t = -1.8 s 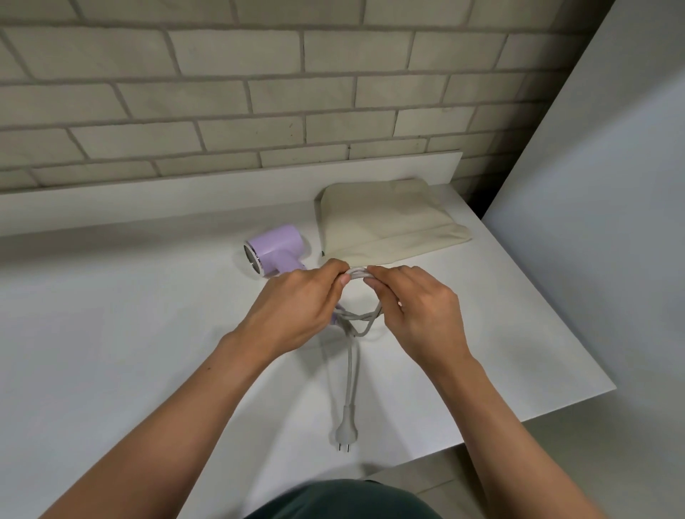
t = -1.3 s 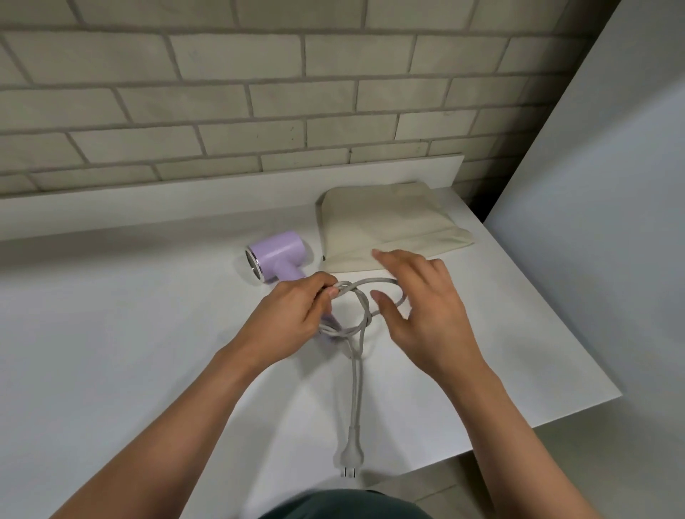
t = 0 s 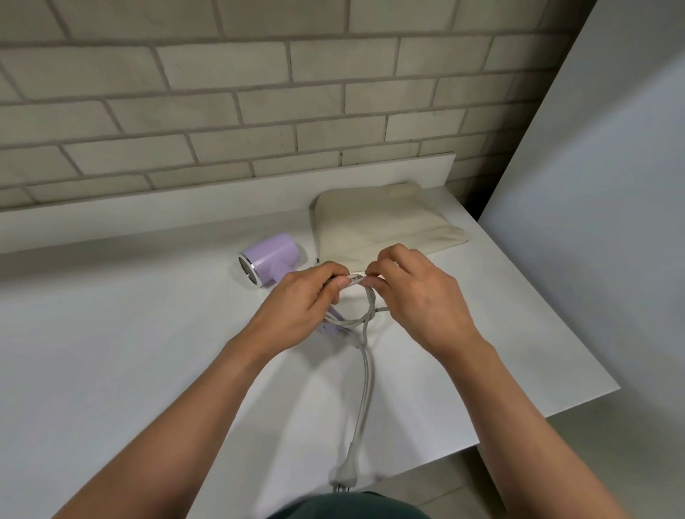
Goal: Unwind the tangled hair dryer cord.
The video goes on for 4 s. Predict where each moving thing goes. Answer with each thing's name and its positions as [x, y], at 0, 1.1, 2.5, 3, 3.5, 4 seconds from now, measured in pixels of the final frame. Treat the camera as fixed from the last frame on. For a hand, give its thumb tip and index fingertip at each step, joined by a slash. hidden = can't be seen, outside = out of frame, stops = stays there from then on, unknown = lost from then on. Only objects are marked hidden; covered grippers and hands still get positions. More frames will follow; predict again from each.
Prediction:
left hand: [342, 277]/[347, 287] [338, 282]/[345, 280] [336, 268]/[342, 269] [336, 275]/[345, 273] [339, 267]/[347, 265] [341, 278]/[351, 283]
right hand: [369, 277]/[373, 275] [408, 229]/[405, 228] [401, 249]/[401, 231] [383, 250]/[383, 252] [368, 261]/[361, 257] [409, 235]/[406, 232]

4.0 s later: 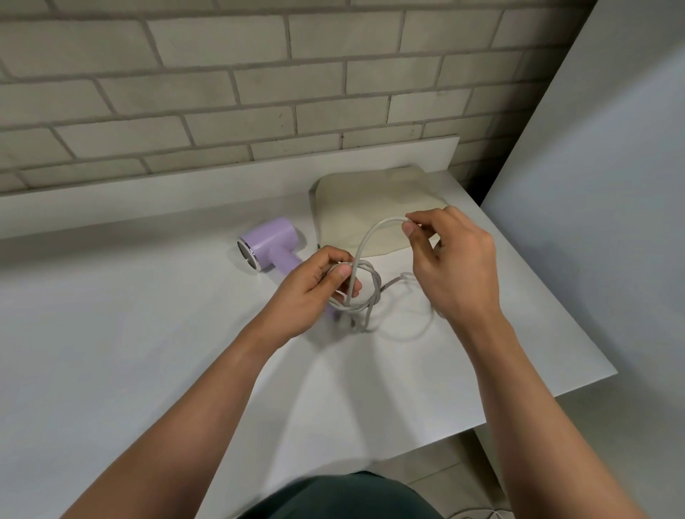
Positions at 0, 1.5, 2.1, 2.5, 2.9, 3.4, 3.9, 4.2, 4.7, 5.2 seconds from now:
purple hair dryer with grey cord: [345, 296] [339, 296] [322, 308] [305, 312] [295, 301] [300, 314] [307, 305] [323, 313] [324, 321] [321, 306]
left hand: [343, 266]/[353, 271] [328, 268]/[338, 262] [343, 280]/[344, 270] [301, 290]/[330, 259] [270, 304]/[291, 261] [302, 305]/[302, 284] [291, 293]/[289, 302] [311, 304]/[308, 308] [326, 301]/[330, 306] [303, 271]/[309, 272]
right hand: [413, 222]/[409, 218] [431, 279]/[429, 285] [377, 293]/[365, 294] [321, 337]/[300, 325] [308, 334]/[311, 328] [315, 321]/[322, 315] [332, 338]/[323, 307] [344, 320]/[341, 310] [353, 314]/[347, 310] [340, 307]/[332, 302]

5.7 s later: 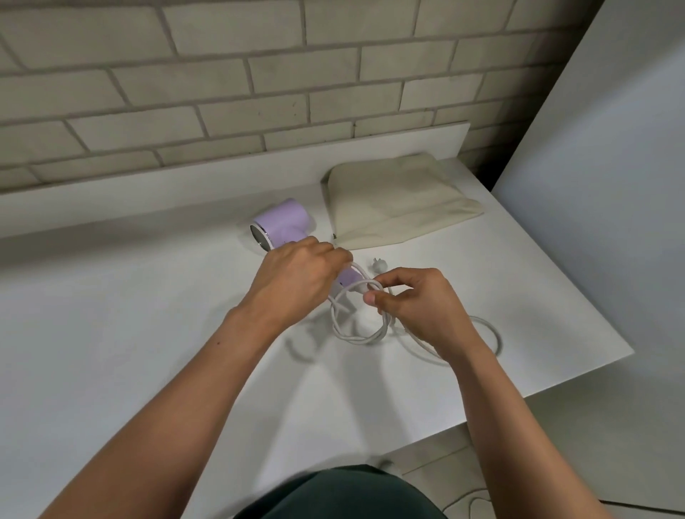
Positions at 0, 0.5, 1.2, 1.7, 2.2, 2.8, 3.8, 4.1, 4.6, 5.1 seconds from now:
purple hair dryer with grey cord: [348, 291] [350, 289] [358, 282] [365, 274] [357, 273] [359, 271] [361, 269] [365, 272] [360, 287] [360, 285]
left hand: [322, 271]/[337, 268] [344, 275]/[355, 260] [316, 242]/[314, 230] [336, 257]/[342, 261] [331, 242]/[342, 220] [307, 240]/[323, 235] [322, 231]/[342, 225] [359, 254]/[384, 234] [373, 263]/[378, 265] [341, 239]/[348, 234]
right hand: [366, 294]/[371, 290] [364, 286]/[370, 284] [375, 288]/[379, 284] [382, 278]/[383, 269] [376, 279]/[376, 273] [380, 287]/[381, 279] [386, 278]/[388, 279] [388, 279]/[388, 279] [384, 290]/[389, 290] [388, 285]/[388, 286]

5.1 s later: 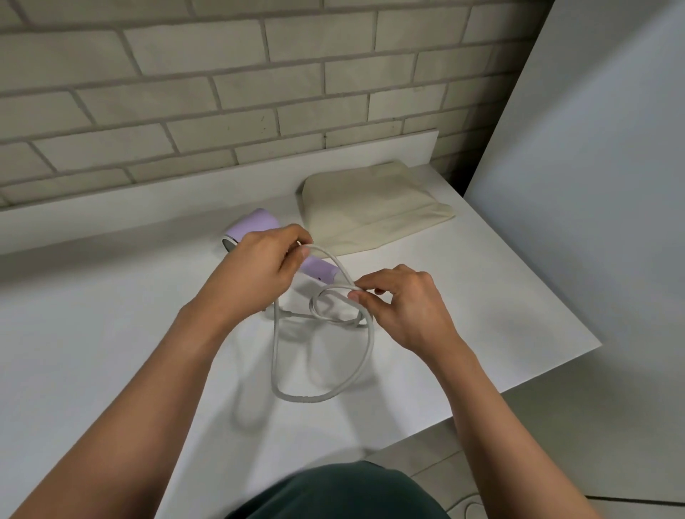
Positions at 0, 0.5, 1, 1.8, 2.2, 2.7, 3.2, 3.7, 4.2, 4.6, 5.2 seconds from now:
purple hair dryer with grey cord: [324, 291] [333, 285] [336, 291] [327, 274] [330, 292] [328, 288] [329, 279] [327, 284] [325, 277] [327, 281] [336, 285]
left hand: [303, 246]/[310, 242] [324, 245]/[332, 243] [335, 263]/[351, 254] [298, 235]/[314, 220] [338, 262]/[340, 270] [314, 243]/[323, 238] [321, 232]/[319, 238] [325, 261]/[338, 263] [296, 246]/[313, 242] [288, 269]/[302, 273] [328, 291]/[336, 261]
right hand: [352, 290]/[354, 291] [361, 275]/[360, 271] [360, 275]/[358, 273] [360, 281]/[355, 275] [364, 288]/[358, 278] [362, 289]/[358, 287] [362, 281]/[360, 279] [360, 287]/[355, 287] [372, 285]/[365, 279] [381, 279]/[372, 276] [380, 273]/[371, 274]

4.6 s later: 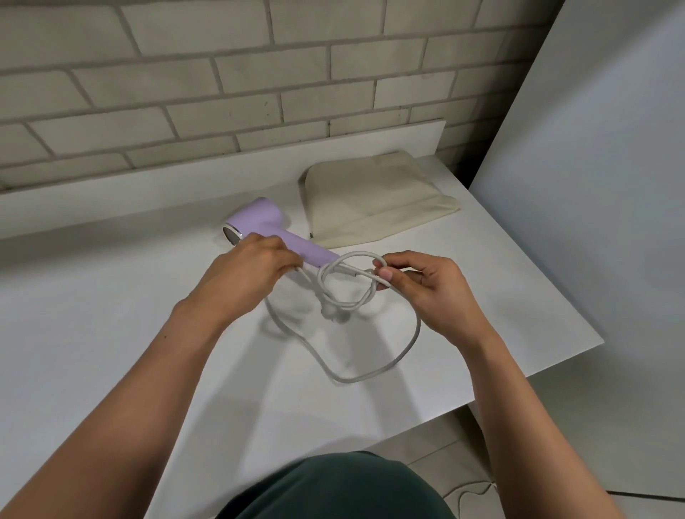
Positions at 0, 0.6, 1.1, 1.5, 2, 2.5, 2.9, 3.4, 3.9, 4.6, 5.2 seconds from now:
purple hair dryer with grey cord: [330, 273] [340, 277] [359, 276] [358, 276] [362, 271] [365, 271] [368, 266] [364, 273] [363, 279] [363, 280] [346, 279]
left hand: [291, 260]/[304, 264] [331, 284]/[340, 253] [362, 269]/[359, 257] [377, 285]/[372, 265] [363, 261]/[366, 255] [360, 274]/[364, 265] [359, 263]/[367, 256] [364, 274]/[363, 268] [356, 264]/[363, 275] [365, 284]/[364, 276] [341, 272]/[345, 273]
right hand: [385, 272]/[377, 269] [385, 266]/[375, 267] [373, 251]/[367, 241] [383, 267]/[371, 250] [401, 254]/[382, 217] [396, 229]/[396, 225] [429, 218]/[423, 181] [383, 208]/[386, 208] [413, 206]/[414, 206] [400, 204]/[401, 202] [441, 239]/[436, 234]

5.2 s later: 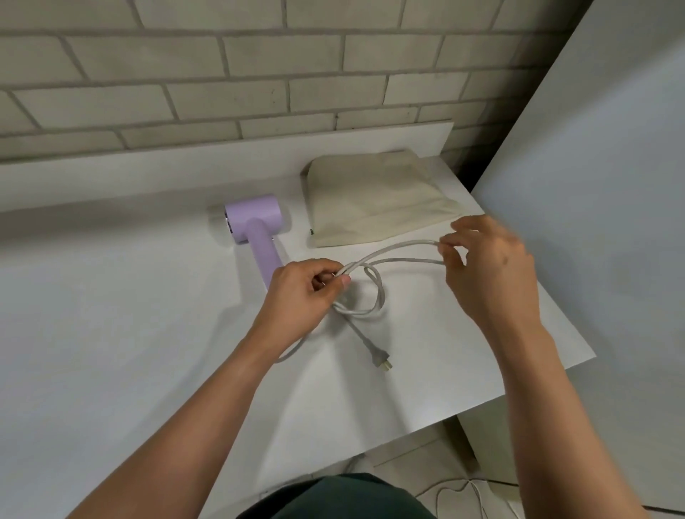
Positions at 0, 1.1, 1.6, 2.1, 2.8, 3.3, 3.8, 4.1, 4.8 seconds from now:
purple hair dryer with grey cord: [351, 282] [359, 296] [362, 287] [367, 274] [379, 277] [369, 272] [375, 280] stops
left hand: [347, 276]/[351, 277] [365, 294]/[361, 295] [370, 282]/[367, 277] [376, 265]/[376, 263] [386, 271]/[380, 272] [379, 261]/[376, 253] [382, 271]/[371, 273] [384, 265]/[379, 267] [364, 263]/[367, 264]
right hand: [451, 248]/[446, 243] [425, 221]/[420, 214] [379, 263]/[374, 259] [431, 225]/[425, 196] [452, 208]/[440, 200] [393, 240]/[385, 233] [453, 195]/[446, 186] [425, 235]/[402, 191] [455, 202]/[445, 198]

